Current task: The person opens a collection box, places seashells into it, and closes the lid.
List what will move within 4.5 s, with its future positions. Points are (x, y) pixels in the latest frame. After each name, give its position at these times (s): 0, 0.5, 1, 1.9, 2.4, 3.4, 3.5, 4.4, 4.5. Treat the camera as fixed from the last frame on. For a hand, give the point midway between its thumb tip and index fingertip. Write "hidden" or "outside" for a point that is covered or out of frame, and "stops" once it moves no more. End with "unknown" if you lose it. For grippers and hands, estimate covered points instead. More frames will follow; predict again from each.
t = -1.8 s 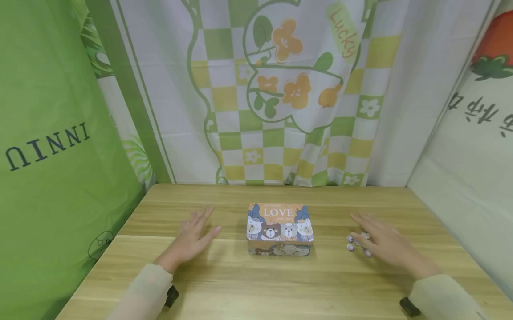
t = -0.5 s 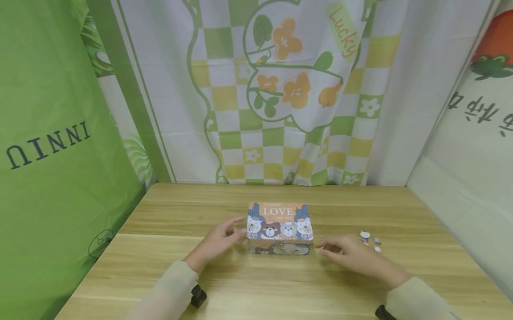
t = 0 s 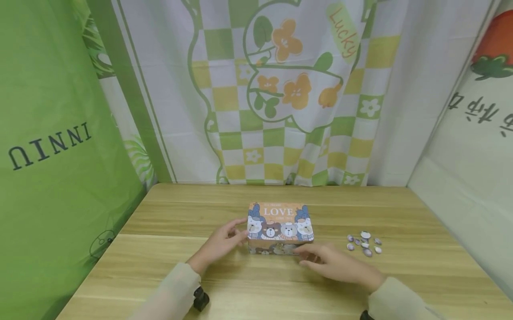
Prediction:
left hand: (252, 225) (252, 224) (252, 225) (252, 224) (252, 223) (252, 221) (252, 221) (252, 212) (252, 211)
right hand: (299, 256) (291, 256) (290, 257) (284, 254) (284, 251) (286, 243) (286, 244) (313, 225) (316, 221)

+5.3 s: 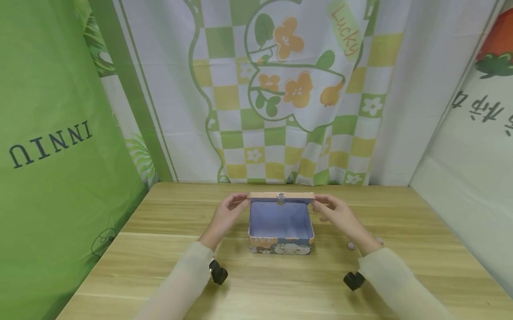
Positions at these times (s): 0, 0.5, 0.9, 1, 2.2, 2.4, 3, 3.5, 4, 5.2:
left hand: (252, 198) (252, 189) (254, 183) (255, 181) (256, 188) (255, 189) (253, 190) (256, 203) (258, 220) (258, 222)
right hand: (316, 199) (314, 191) (312, 188) (311, 188) (304, 194) (305, 194) (308, 197) (311, 201) (313, 207) (347, 239)

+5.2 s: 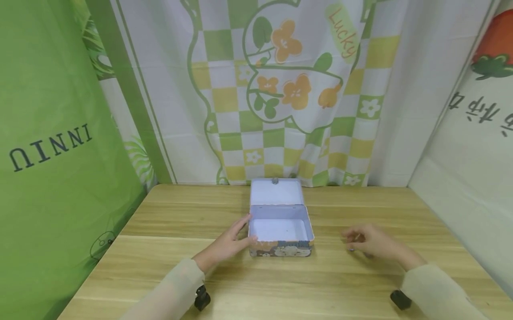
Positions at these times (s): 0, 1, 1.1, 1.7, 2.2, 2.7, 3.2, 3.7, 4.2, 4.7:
small purple-white seashell: (351, 247) (350, 244) (350, 243) (338, 230) (317, 221) (292, 221) (272, 221) (263, 226) (263, 239) (263, 239)
right hand: (346, 240) (348, 244) (347, 242) (337, 228) (317, 220) (293, 222) (273, 222) (265, 227) (264, 228) (282, 223)

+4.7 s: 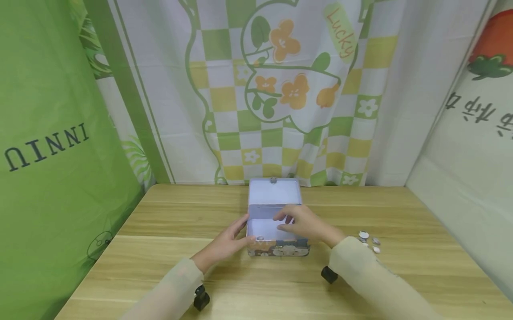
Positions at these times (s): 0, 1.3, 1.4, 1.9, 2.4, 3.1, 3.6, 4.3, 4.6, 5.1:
small purple-white seashell: (348, 238) (348, 238) (348, 238) (348, 237) (341, 229) (314, 216) (290, 214) (267, 219) (263, 221) (263, 228)
right hand: (280, 223) (345, 234) (346, 235) (347, 236) (340, 227) (316, 215) (292, 215) (269, 219) (265, 221) (265, 223)

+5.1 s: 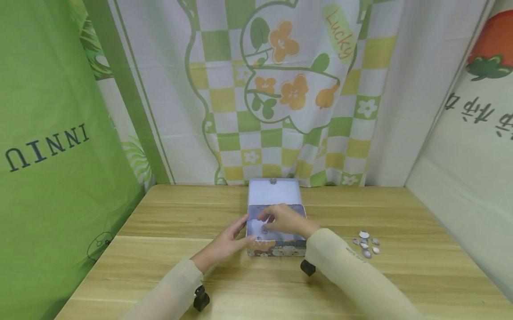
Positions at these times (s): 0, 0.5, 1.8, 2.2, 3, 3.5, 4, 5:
small purple seashell: (356, 241) hidden hidden hidden (354, 238) (341, 225) (321, 215) (275, 214)
right hand: (264, 223) (276, 217) (344, 230) (352, 239) (352, 238) (340, 225) (321, 217) (276, 215)

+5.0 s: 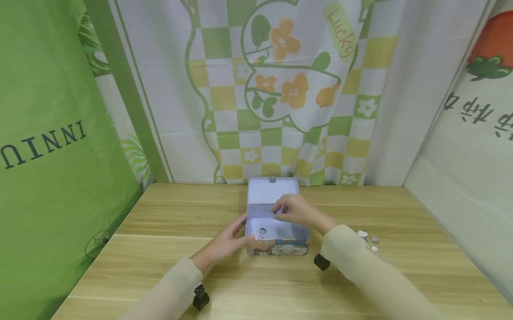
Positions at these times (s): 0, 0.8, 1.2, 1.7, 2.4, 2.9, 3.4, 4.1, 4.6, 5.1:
small purple seashell: (275, 212) (260, 214) (254, 221) stops
larger white seashell: (362, 234) (362, 234) (362, 234) (362, 234) (362, 234) (362, 234) (362, 234) (363, 233) (362, 230) (350, 217)
right hand: (276, 214) (262, 215) (263, 215) (278, 210) (326, 214) (350, 223) (358, 231) (360, 232) (358, 230) (347, 217)

